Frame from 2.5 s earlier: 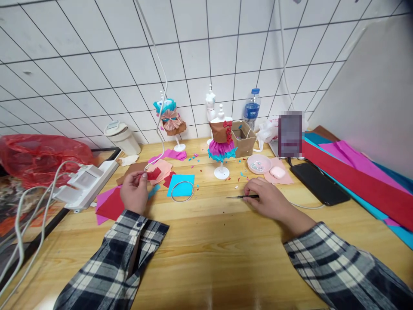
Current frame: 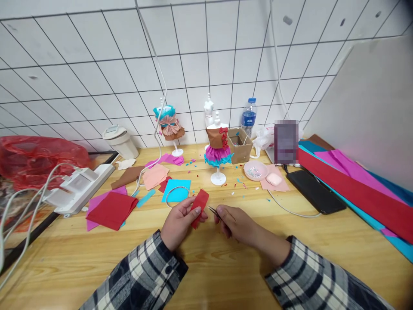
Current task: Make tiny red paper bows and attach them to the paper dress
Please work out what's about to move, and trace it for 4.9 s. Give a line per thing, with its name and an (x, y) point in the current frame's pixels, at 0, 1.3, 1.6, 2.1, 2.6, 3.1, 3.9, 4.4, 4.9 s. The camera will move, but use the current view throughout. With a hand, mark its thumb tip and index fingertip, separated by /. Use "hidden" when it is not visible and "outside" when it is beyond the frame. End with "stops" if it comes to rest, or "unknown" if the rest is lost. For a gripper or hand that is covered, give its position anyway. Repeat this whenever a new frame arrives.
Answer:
black-handled thread snips: (216, 214) (211, 219) (212, 219) (212, 219) (213, 219) (213, 222) stops
red paper piece: (200, 207) (205, 209) (205, 208) (201, 218) (201, 216) (204, 217) stops
left hand: (202, 208)/(204, 199) (207, 215)/(209, 196) (206, 214)/(206, 193) (207, 215)/(205, 192) (205, 212)/(201, 189) (205, 214)/(199, 188) (207, 214)/(199, 187) (207, 214)/(204, 191) (209, 218)/(201, 189)
right hand: (217, 206)/(216, 223) (212, 212)/(212, 227) (212, 211)/(212, 227) (212, 213)/(215, 230) (213, 212)/(217, 230) (213, 213)/(215, 232) (212, 213)/(212, 231) (213, 213)/(216, 232) (212, 213)/(215, 232)

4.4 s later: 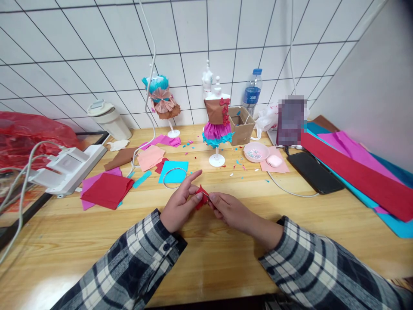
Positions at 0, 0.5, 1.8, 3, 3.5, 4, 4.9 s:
black-handled thread snips: (210, 201) (209, 201) hidden (216, 181) (200, 188) (204, 186) hidden
red paper piece: (203, 197) (204, 197) (202, 208) (200, 189) stops
thin white tape roll: (174, 177) (174, 177) (174, 177) (174, 177) (174, 175) (160, 160) (197, 180)
narrow red paper strip: hidden hidden hidden hidden (169, 185) (165, 176) hidden
left hand: (204, 193)/(201, 172) (206, 197)/(198, 169) (207, 204)/(206, 196) (190, 178)/(188, 172) (172, 187)/(172, 186) (164, 173)/(163, 174) (204, 197)/(207, 191)
right hand: (210, 192)/(213, 211) (209, 192)/(212, 210) (205, 198)/(216, 211) (220, 181)/(218, 190) (205, 186)/(204, 188) (211, 178)/(207, 176) (208, 191)/(209, 184)

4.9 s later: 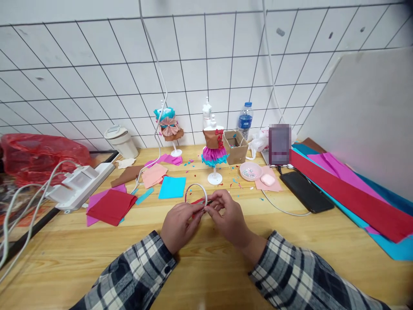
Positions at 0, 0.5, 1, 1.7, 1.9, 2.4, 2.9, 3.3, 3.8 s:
thin white tape roll: (196, 197) (194, 196) (193, 197) (163, 187) (175, 189) stops
left hand: (202, 214)/(206, 208) (202, 212)/(205, 205) (201, 211)/(205, 205) (172, 191)/(173, 192) (177, 194)/(175, 187) (205, 214)/(204, 215) (199, 211)/(205, 201) (199, 223)/(211, 205) (203, 214)/(207, 213)
right hand: (206, 208)/(207, 201) (207, 208)/(208, 207) (209, 204)/(209, 206) (214, 201)/(214, 204) (211, 205)/(212, 210) (210, 209)/(211, 213) (213, 204)/(211, 199) (212, 208)/(206, 207) (206, 211)/(202, 212)

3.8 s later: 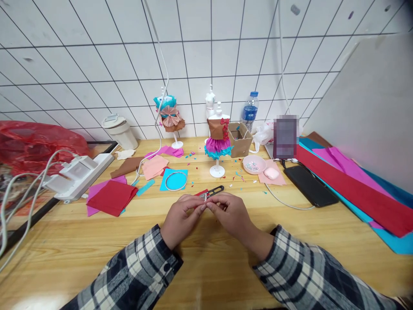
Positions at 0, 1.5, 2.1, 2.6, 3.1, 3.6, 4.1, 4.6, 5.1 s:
short white tape strip: (206, 197) (205, 199) (205, 202) (211, 206) (212, 203) (212, 204) (218, 197) hidden hidden
left hand: (206, 206)/(209, 205) (203, 207)/(209, 205) (205, 208)/(212, 205) (202, 217)/(214, 218) (204, 218)/(214, 218) (204, 218)/(214, 219) (205, 225)/(220, 225) (204, 220)/(216, 220) (203, 216)/(212, 216)
right hand: (209, 204)/(205, 204) (209, 208)/(203, 205) (209, 208)/(206, 206) (214, 202)/(214, 203) (217, 198)/(216, 199) (217, 200)/(215, 201) (224, 194)/(223, 195) (233, 183)/(227, 182) (247, 129)/(241, 125)

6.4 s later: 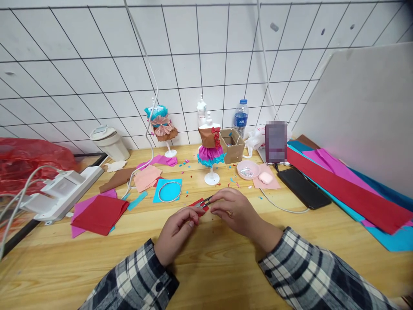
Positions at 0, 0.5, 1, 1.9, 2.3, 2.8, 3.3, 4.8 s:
black-handled thread snips: (205, 203) (205, 203) (205, 203) (205, 203) (213, 201) (216, 196) (218, 194) (224, 194)
narrow red paper strip: (196, 223) (202, 222) (201, 221) (205, 225) (211, 219) hidden hidden hidden
left hand: (198, 220)/(200, 226) (203, 224)/(204, 229) (199, 215)/(203, 225) (205, 226)/(204, 228) (210, 220)/(212, 219) (219, 218)/(217, 217) (217, 217)/(217, 216) (195, 210)/(196, 193)
right hand: (213, 211)/(210, 213) (205, 219)/(202, 219) (206, 223)/(198, 207) (208, 223)/(205, 226) (224, 197)/(220, 192) (223, 198)/(219, 193) (219, 202)/(211, 184) (218, 219)/(209, 217)

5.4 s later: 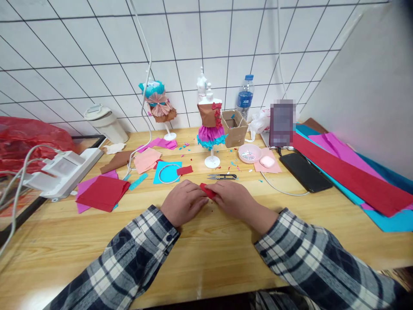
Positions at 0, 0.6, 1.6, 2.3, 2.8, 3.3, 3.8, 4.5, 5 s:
left hand: (207, 201)/(210, 198) (209, 202)/(210, 198) (209, 194)/(209, 195) stops
right hand: (212, 195)/(206, 190) (215, 192)/(216, 195) (214, 192)/(215, 193) stops

